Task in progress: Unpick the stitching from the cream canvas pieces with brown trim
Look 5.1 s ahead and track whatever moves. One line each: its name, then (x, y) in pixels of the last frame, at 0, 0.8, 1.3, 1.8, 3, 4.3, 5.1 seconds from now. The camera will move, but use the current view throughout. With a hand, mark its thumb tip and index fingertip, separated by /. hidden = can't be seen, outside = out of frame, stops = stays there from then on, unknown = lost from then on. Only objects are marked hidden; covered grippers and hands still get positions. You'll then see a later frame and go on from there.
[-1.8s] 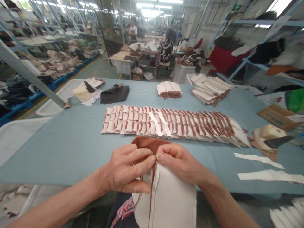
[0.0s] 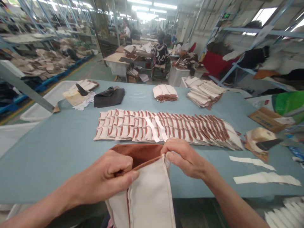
cream canvas piece with brown trim: (143, 189) (148, 182) (137, 187) (138, 185) (133, 186) (138, 180) (135, 178)
left hand: (134, 170)/(115, 181) (137, 163)/(137, 168) (141, 166)/(139, 179) (138, 162)/(132, 178) (134, 165)/(126, 177) (131, 155)/(128, 166) (126, 153)/(123, 166)
right hand: (165, 153)/(165, 161) (153, 157)/(149, 162) (140, 174)/(151, 172) (145, 165)/(146, 168) (138, 166)/(140, 172) (136, 161)/(135, 157) (133, 168)/(134, 168)

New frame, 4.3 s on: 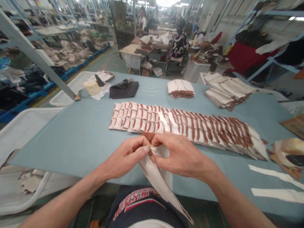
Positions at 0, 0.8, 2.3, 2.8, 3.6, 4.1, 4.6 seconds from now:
cream canvas piece with brown trim: (158, 172) (152, 169) hidden hidden (149, 137) (155, 163) (160, 182)
white fabric strip: (165, 124) (165, 124) (165, 122) (165, 123) (161, 113) (152, 131) (161, 145)
left hand: (152, 146)/(147, 156) (143, 144)/(140, 156) unknown
right hand: (155, 153)/(154, 149) (150, 159)/(150, 160) (162, 116)/(163, 116) (163, 118)/(163, 119) (167, 118)/(165, 121) (161, 137)/(161, 140) (162, 145)/(160, 152)

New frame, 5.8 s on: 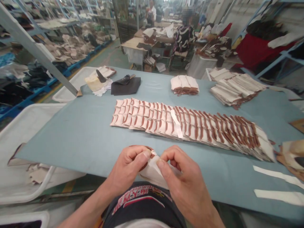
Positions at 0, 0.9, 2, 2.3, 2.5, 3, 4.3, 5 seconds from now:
cream canvas piece with brown trim: (152, 172) (150, 178) (146, 163) (149, 167) (148, 176) (154, 183) (145, 182) (144, 186)
white fabric strip: (156, 166) (155, 165) (158, 174) (159, 176) (158, 177) (165, 191) (152, 202) (145, 212)
left hand: (150, 151)/(144, 169) (149, 151)/(142, 168) (149, 162)/(154, 166) (148, 155)/(149, 161) (151, 150)/(153, 155) (157, 159)/(159, 162) (148, 166)/(142, 179) (157, 183)/(138, 187)
right hand: (161, 159)/(162, 169) (156, 159)/(159, 168) (155, 154)/(157, 164) (155, 145)/(156, 156) (159, 139)/(160, 145) (163, 158)/(170, 161) (159, 171)/(159, 179) (160, 176)/(155, 182)

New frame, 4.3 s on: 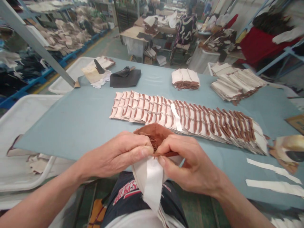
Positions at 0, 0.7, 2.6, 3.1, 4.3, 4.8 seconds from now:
cream canvas piece with brown trim: (115, 106) (115, 106) (115, 106) (112, 104) (130, 147) (151, 159)
white fabric strip: (153, 184) (147, 192) hidden hidden hidden hidden
left hand: (150, 151)/(144, 164) (159, 166)/(140, 171) (95, 115)/(95, 116) (105, 105)/(108, 107) (120, 143)/(122, 142) (148, 152)/(144, 162)
right hand: (161, 156)/(161, 164) (161, 161)/(156, 167) (135, 146)/(138, 148) (133, 118)/(132, 121) (140, 148)/(139, 151) (162, 165)/(162, 164)

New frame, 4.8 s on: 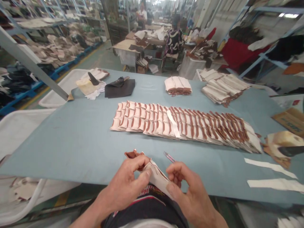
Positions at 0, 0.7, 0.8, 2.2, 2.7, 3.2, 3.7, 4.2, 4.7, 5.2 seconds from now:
cream canvas piece with brown trim: (154, 175) (167, 187) (166, 188) (163, 190) (162, 201) (160, 198) (166, 206) (164, 205) (155, 182) (154, 176)
left hand: (151, 168)/(148, 180) (165, 181)/(165, 192) (164, 183)/(164, 194) (161, 186)/(163, 199) (165, 188)/(154, 200) (160, 181)/(154, 197) (162, 190)/(157, 202) (160, 187)/(154, 196) (152, 172)/(151, 183) (158, 168)/(153, 176)
right hand: (167, 180)/(166, 179) (164, 188)/(171, 187) (163, 190)/(169, 190) (169, 181)/(173, 192) (163, 189)/(170, 196) (167, 191)/(166, 192) (168, 199)/(165, 199) (163, 197)/(163, 198) (161, 183)/(161, 188) (162, 173)/(163, 180)

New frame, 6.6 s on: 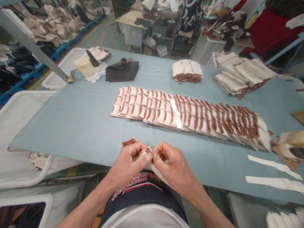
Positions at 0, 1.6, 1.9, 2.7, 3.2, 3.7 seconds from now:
cream canvas piece with brown trim: (150, 165) (151, 141) (156, 132) (155, 134) (154, 135) (150, 149)
white fabric strip: (177, 113) (177, 113) (177, 113) (175, 115) (168, 106) (161, 133)
left hand: (150, 153)/(145, 161) (151, 128)/(151, 137) (158, 121)/(153, 134) unknown
right hand: (153, 155)/(155, 160) (153, 133)/(155, 143) (170, 112)/(169, 118) (173, 103)/(173, 104) (171, 98)/(170, 105) (165, 126)/(165, 131)

